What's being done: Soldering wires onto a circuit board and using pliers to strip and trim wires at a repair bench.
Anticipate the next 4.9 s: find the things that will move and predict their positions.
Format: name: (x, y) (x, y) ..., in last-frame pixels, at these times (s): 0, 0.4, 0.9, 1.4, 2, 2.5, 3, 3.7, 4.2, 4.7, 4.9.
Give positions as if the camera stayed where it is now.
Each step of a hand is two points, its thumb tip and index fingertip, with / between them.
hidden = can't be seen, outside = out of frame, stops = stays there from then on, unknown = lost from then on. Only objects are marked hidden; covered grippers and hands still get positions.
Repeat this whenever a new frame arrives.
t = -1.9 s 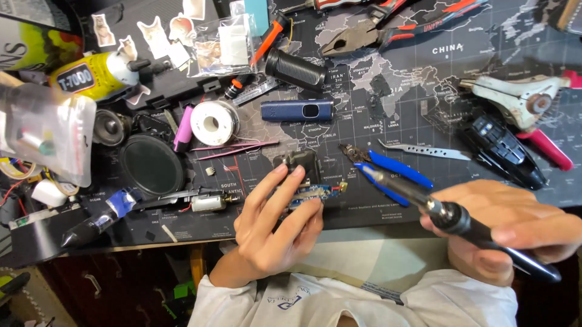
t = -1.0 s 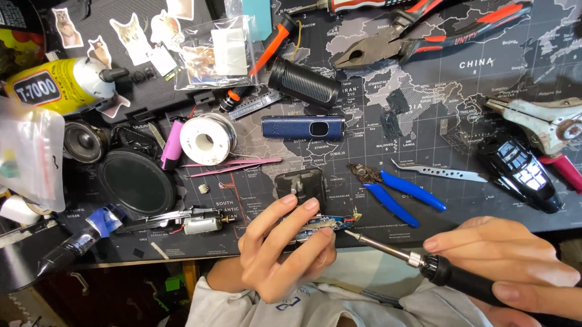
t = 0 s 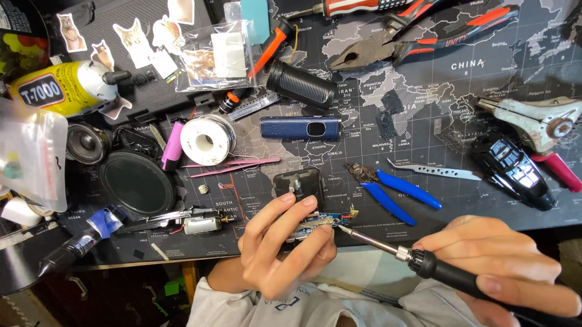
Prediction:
black-handled soldering iron: (423, 263) (424, 259) (424, 258) (421, 259) (420, 259) (419, 259) (420, 260) (421, 260) (420, 259) (436, 265) (452, 268)
left hand: (320, 233)/(327, 227) (321, 228)/(328, 226) (321, 224)/(330, 225) (322, 223)/(330, 223) (321, 222)/(331, 223) (318, 219)/(330, 223) (320, 221)/(330, 223) (322, 223)/(330, 221) (324, 224)/(330, 223) (321, 221)/(331, 221) (322, 220)/(330, 222)
right hand: (505, 319)/(480, 266) (512, 320)/(479, 265) (513, 322)/(492, 271) (482, 287)/(492, 273) (488, 297)/(491, 276) (499, 317)/(488, 279) (500, 308)/(490, 277) (500, 309)/(488, 278) (500, 317)/(485, 280) (522, 317)/(467, 276) outside/(456, 275)

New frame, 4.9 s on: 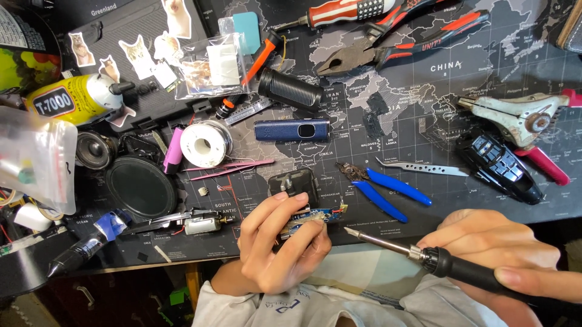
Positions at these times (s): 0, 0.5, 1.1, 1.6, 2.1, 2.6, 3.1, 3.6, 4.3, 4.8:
black-handled soldering iron: (437, 262) (440, 255) (437, 254) (435, 251) (436, 247) (438, 245) (439, 239) (435, 227) (437, 225) (429, 213)
left hand: (312, 218)/(320, 220) (313, 219)/(320, 219) (318, 222)/(318, 219) (327, 229)/(311, 224) (316, 247)/(312, 236) (300, 250)/(294, 241) (331, 256)/(326, 251) (346, 244)/(340, 239) (343, 240)/(338, 231) (341, 230)/(339, 221)
right hand: (528, 325)/(444, 269) (541, 262)/(549, 231) (526, 320)/(501, 257) (521, 303)/(551, 243) (532, 236)/(544, 219) (524, 283)/(554, 238) (524, 258)/(554, 230) (508, 293)/(519, 231) (503, 298)/(479, 240) (470, 293)/(472, 255)

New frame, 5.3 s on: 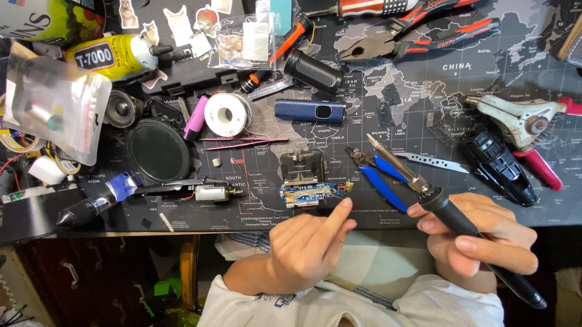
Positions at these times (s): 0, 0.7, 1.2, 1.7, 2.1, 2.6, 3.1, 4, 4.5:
black-handled soldering iron: (434, 200) (426, 192) (400, 175) (374, 154) (379, 154) (399, 171) outside hidden hidden
small copper-colored cylindrical component: hidden hidden hidden hidden hidden (327, 229) (333, 232) (333, 251) (326, 244)
left hand: (350, 221)/(347, 204) (350, 226)/(347, 203) (349, 232)/(342, 219) (338, 233)/(343, 214) (333, 236)/(338, 221) (338, 233)/(323, 226) (331, 241)/(333, 237) (342, 264)/(331, 234) (332, 256)/(315, 232)
right hand: (469, 272)/(466, 239) (449, 256)/(450, 233) (386, 239)/(412, 223) (347, 215)/(382, 201) (358, 211)/(387, 202) (386, 227)/(406, 216) outside outside (352, 270)/(358, 245)

